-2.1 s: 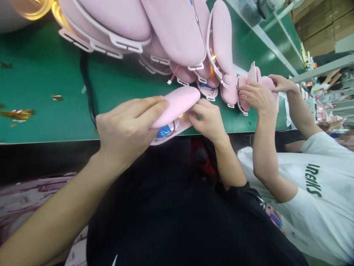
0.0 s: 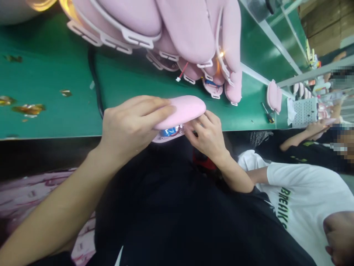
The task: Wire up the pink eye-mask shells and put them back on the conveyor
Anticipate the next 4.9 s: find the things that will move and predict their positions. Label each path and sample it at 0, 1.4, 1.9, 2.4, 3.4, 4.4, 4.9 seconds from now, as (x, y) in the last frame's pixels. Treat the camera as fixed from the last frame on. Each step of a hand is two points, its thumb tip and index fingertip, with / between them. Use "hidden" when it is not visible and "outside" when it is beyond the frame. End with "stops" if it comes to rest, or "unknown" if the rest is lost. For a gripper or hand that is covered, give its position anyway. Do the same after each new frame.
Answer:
pink eye-mask shell: (178, 116) (257, 108) stops
pink eye-mask shell: hidden (244, 9) (215, 64) (184, 126) (171, 114) (168, 116) (179, 111)
left hand: (157, 117)/(174, 111) (250, 19)/(248, 1) unknown
right hand: (183, 127)/(184, 120) (250, 120)/(260, 117) (240, 136)/(245, 133) (195, 131)/(194, 118) (191, 117)/(187, 118) (190, 113)/(184, 116) (192, 119)/(189, 120)

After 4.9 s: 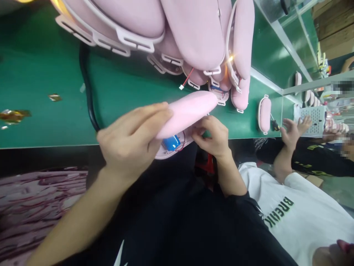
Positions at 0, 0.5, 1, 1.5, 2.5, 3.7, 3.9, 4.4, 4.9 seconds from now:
pink eye-mask shell: (183, 120) (183, 118) (180, 115) (178, 113) (191, 119) (185, 121) stops
left hand: (155, 124)/(178, 112) (161, 102)/(177, 97) (165, 99)/(179, 94) (166, 100)/(179, 95) (167, 111)/(186, 105) (167, 110)/(184, 104) (165, 116)/(182, 110) (156, 118)/(176, 110) (158, 117)/(174, 109)
right hand: (197, 127)/(193, 129) (202, 120)/(193, 122) (202, 119)/(193, 118) (199, 122)/(189, 118) (203, 121)/(198, 123) (201, 119)/(194, 122) (203, 119)/(193, 122) (199, 118)/(193, 118) (200, 115)/(192, 118)

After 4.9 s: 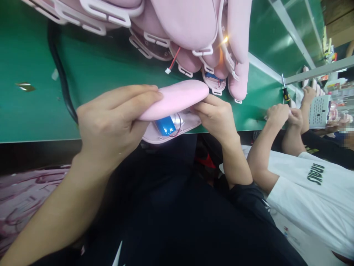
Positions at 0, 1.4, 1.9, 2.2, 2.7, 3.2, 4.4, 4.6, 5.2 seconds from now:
pink eye-mask shell: (173, 109) (236, 131) (279, 105) (272, 104) (286, 104) stops
pink eye-mask shell: hidden outside (280, 6) (290, 27) (170, 116) (149, 111) (142, 108) (136, 106) (133, 110)
left hand: (143, 105)/(162, 95) (191, 142)/(213, 130) (300, 21)/(281, 10) (275, 46)/(288, 25) (136, 114)/(187, 104) (132, 129)/(127, 99) (87, 101)/(98, 84) (80, 99)/(86, 82) (78, 104)/(90, 95)
right hand: (193, 104)/(186, 108) (207, 140)/(216, 124) (263, 117)/(270, 105) (269, 118)/(263, 109) (166, 162)/(171, 140) (189, 121)/(189, 111) (138, 127)/(134, 128) (135, 128)/(132, 128) (141, 122)/(132, 123)

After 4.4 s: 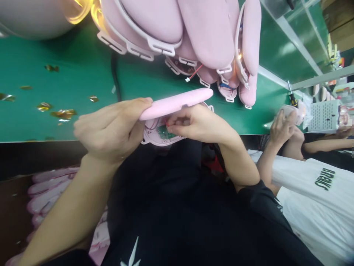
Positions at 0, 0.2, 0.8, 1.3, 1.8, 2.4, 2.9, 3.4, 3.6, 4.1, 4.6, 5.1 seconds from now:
pink eye-mask shell: (175, 115) (170, 113) (162, 116) (162, 116) (163, 118) (158, 117) (149, 115) (148, 116) (148, 114) (137, 112) (131, 113) (146, 119)
left hand: (137, 110)/(151, 98) (135, 108)/(147, 97) (135, 112)/(148, 106) (137, 113)/(152, 106) (141, 111)/(147, 99) (137, 108)/(144, 100) (137, 110)/(143, 100) (133, 111)/(145, 102) (133, 109)/(142, 101) (135, 114)/(143, 102) (135, 115)/(143, 104) (147, 124)/(159, 114)
right hand: (168, 129)/(165, 131) (166, 131)/(164, 131) (169, 126)/(163, 127) (176, 138)/(163, 133) (169, 122)/(166, 124) (175, 134)/(173, 134) (171, 133)/(171, 133) (175, 131)/(170, 134) (172, 130)/(170, 131) (170, 131)/(168, 133) stops

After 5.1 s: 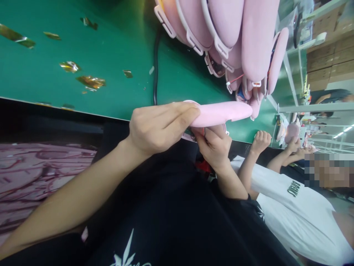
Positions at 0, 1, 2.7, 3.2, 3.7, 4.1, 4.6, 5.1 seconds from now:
pink eye-mask shell: (216, 116) (212, 128) (292, 139) (292, 139) (292, 139) (292, 139) (292, 139) hidden
pink eye-mask shell: hidden hidden hidden (207, 123) (199, 119) (198, 113) (204, 113) (208, 111)
left hand: (185, 117)/(206, 111) (179, 122)/(201, 122) unknown
right hand: (196, 128)/(193, 131) (202, 145)/(197, 139) unknown

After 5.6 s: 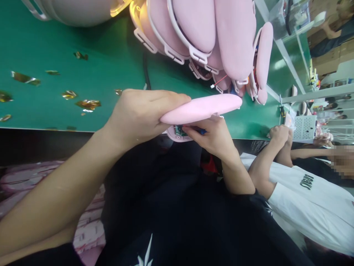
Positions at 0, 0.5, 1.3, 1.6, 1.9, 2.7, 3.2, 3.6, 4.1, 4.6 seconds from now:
pink eye-mask shell: (198, 115) (199, 114) (201, 114) (200, 113) (199, 114) (199, 115) (205, 115) (206, 115) (209, 117) (206, 116)
left hand: (183, 107)/(189, 103) (182, 109)/(190, 102) (180, 111)/(192, 102) (182, 113)/(189, 102) (185, 114)/(189, 102) (180, 114)/(187, 105) (176, 113)/(189, 103) (178, 114)/(190, 105) (178, 115)/(190, 107) (179, 110)/(187, 104)
right hand: (185, 127)/(181, 126) (184, 134)/(182, 135) (186, 132)/(187, 131) (181, 130)/(181, 132) (185, 129)/(182, 135) (182, 137)/(185, 135) (188, 126)/(190, 129) (193, 124)/(195, 134) (194, 129)/(197, 141) (189, 130)/(192, 137)

